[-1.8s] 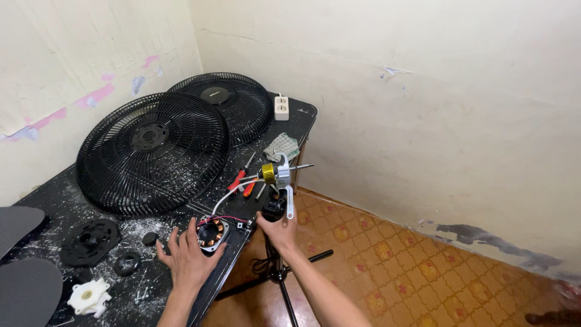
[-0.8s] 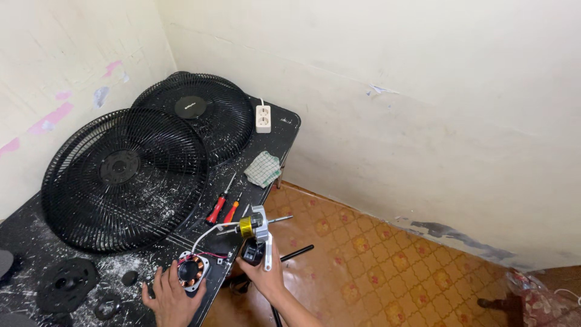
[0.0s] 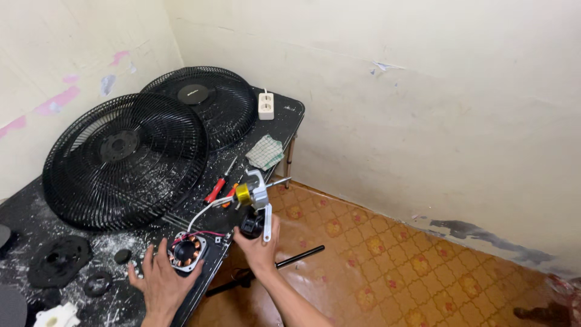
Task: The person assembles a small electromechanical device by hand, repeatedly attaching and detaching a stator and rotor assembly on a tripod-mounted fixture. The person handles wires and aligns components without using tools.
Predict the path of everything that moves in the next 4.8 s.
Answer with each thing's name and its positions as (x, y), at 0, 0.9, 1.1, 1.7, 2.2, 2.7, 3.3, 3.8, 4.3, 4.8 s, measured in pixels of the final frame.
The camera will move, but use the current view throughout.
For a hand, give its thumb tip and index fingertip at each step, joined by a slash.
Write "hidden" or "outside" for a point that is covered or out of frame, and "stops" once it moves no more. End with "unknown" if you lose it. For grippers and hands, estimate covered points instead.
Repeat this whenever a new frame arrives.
copper-coil motor stator with wires: (186, 252) (258, 248) (288, 248) (313, 260) (326, 267) (333, 259) (334, 260) (358, 269) (371, 286) (370, 295)
black fan stand with rotor head: (253, 222) (347, 249) (383, 256) (402, 274) (412, 295) (430, 284) (416, 286) (424, 303) stops
left hand: (200, 265)/(161, 243) (267, 263)/(236, 235) (296, 266)/(269, 235) (318, 278)/(297, 248) (332, 286)/(311, 255) (338, 278)/(316, 247) (343, 279)/(314, 248) (371, 287)/(336, 262) (384, 308)/(352, 281) (385, 324)/(361, 279)
right hand: (237, 227)/(262, 213) (320, 234)/(332, 218) (350, 239)/(362, 219) (369, 258)/(374, 228) (368, 274)/(373, 239) (370, 249)/(384, 236) (358, 251)/(385, 236) (382, 283)/(378, 279) (393, 287)/(370, 268) (396, 292)/(363, 275)

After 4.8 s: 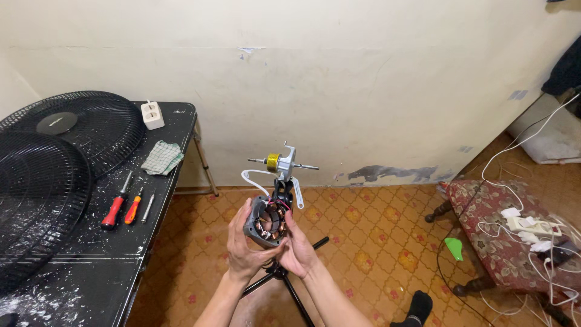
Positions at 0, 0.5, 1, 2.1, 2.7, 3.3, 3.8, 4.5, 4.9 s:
copper-coil motor stator with wires: (267, 222) (272, 223) (292, 236) (357, 234) (378, 203) (357, 208) (382, 218) (325, 200) (337, 217)
black fan stand with rotor head: (283, 193) (283, 193) (283, 193) (274, 205) (282, 207) (277, 207) (273, 207) (276, 212) (277, 211)
left hand: (285, 239)/(246, 205) (277, 250)/(261, 202) (274, 224)/(275, 200) (288, 157)/(272, 163) (286, 187)/(282, 156) (283, 173)/(278, 163) (272, 175)/(271, 161) (281, 177)/(269, 171) (281, 185)/(262, 161)
right hand: (291, 213)/(264, 212) (281, 240)/(294, 204) (288, 255)/(283, 226) (377, 235)/(347, 216) (404, 204)/(370, 189) (387, 215)/(342, 189) (413, 231)/(371, 198) (324, 210)/(318, 195) (345, 232)/(329, 209)

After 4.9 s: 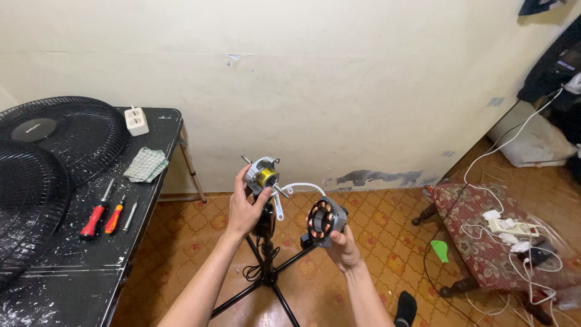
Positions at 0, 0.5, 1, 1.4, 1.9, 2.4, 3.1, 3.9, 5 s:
copper-coil motor stator with wires: (325, 221) (331, 267) (312, 263) (310, 264) (320, 278) (341, 285) (315, 209) (334, 230) (323, 257)
left hand: (269, 189)/(249, 165) (266, 211)/(255, 204) (322, 296)/(308, 237) (302, 299)/(299, 237) (274, 231)/(270, 187) (282, 211)/(241, 173) (273, 197)/(254, 169) (270, 213)/(263, 191) (259, 219)/(256, 199)
right hand: (333, 235)/(318, 212) (348, 292)/(312, 248) (318, 293)/(311, 225) (310, 299)/(305, 231) (331, 310)/(309, 244) (365, 307)/(326, 249) (306, 222)/(321, 189) (347, 246)/(330, 203) (352, 261)/(307, 233)

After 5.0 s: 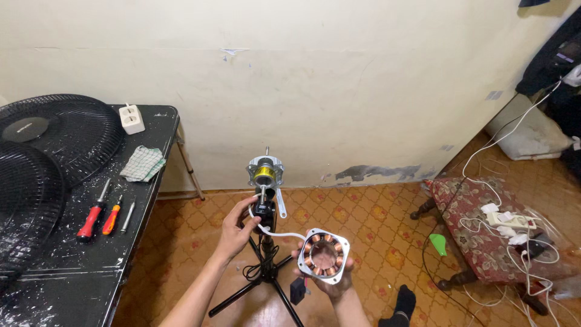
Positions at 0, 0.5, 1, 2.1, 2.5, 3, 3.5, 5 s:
copper-coil motor stator with wires: (324, 256) (310, 215) (295, 215) (304, 187) (294, 185) (292, 178) (286, 173) (265, 171)
left hand: (259, 218)/(256, 198) (270, 222)/(260, 203) (253, 194)/(243, 161) (277, 182)/(268, 159) (277, 180)/(269, 160) (268, 170)/(268, 160) (261, 165)/(275, 158) (271, 185)/(264, 161)
right hand: (353, 260)/(308, 232) (314, 229)/(315, 200) (269, 224)/(311, 201) (296, 200)/(310, 169) (276, 201)/(300, 168) (276, 192)/(299, 162) (266, 185)/(300, 158) (257, 194)/(292, 164)

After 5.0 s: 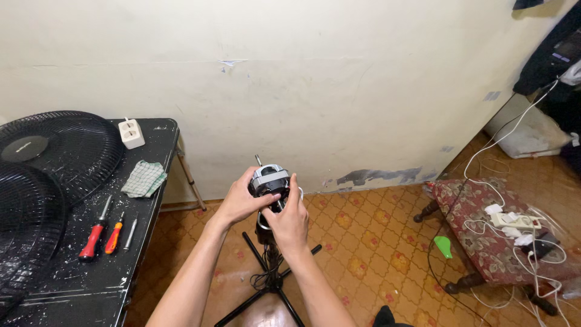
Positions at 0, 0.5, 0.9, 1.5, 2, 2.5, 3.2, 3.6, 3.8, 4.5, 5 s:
copper-coil motor stator with wires: (271, 183) (269, 182) (270, 180) (269, 180) (267, 180) (268, 179) (267, 176) (270, 179) (271, 179) (267, 189) (267, 212)
black fan stand with rotor head: (266, 227) (266, 231) (275, 230) (278, 227) (274, 221) (273, 219) (275, 226) (273, 235) (269, 242) (279, 281) (279, 281)
left hand: (277, 197)/(269, 172) (275, 193)/(264, 172) (275, 197)/(271, 175) (270, 199)/(273, 175) (269, 198)/(273, 174) (269, 198)/(273, 174) (271, 193)/(271, 171) (274, 195)/(271, 169) (270, 192)/(257, 162) (258, 192)/(249, 194) (258, 212)/(247, 207)
right hand: (263, 207)/(297, 175) (262, 206)/(293, 170) (295, 230)/(296, 217) (272, 240)/(272, 234) (269, 229)/(289, 221) (272, 232)/(280, 224) (300, 216)/(316, 175) (308, 200)/(311, 195) (294, 203)/(295, 180) (291, 200)/(285, 184) (294, 214)/(286, 206)

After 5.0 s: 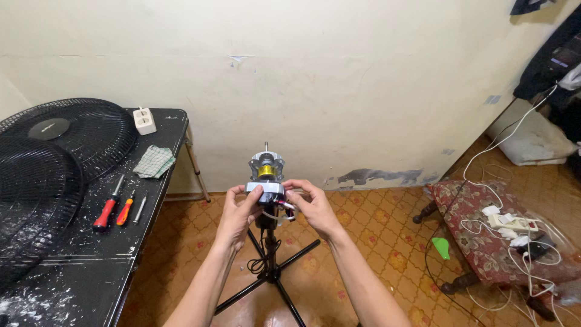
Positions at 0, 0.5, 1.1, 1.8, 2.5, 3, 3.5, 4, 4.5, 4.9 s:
copper-coil motor stator with wires: (265, 191) (260, 221) (260, 212) (228, 199) (217, 217) (188, 187) (169, 185) (178, 176) (212, 176) (241, 195)
left hand: (257, 190)/(248, 187) (260, 225)/(243, 208) (248, 229)/(236, 204) (239, 210)/(225, 181) (202, 247)/(226, 187) (185, 221)/(197, 157) (179, 175)/(164, 172) (195, 169)/(171, 157) (232, 171)/(191, 152) (224, 216)/(222, 164)
right hand: (289, 193)/(283, 186) (269, 233)/(256, 203) (247, 236)/(275, 200) (244, 253)/(244, 241) (244, 224)/(222, 179) (221, 215)/(219, 208) (210, 201)/(210, 195) (213, 181)/(208, 169) (210, 207)/(210, 172) (272, 203)/(229, 181)

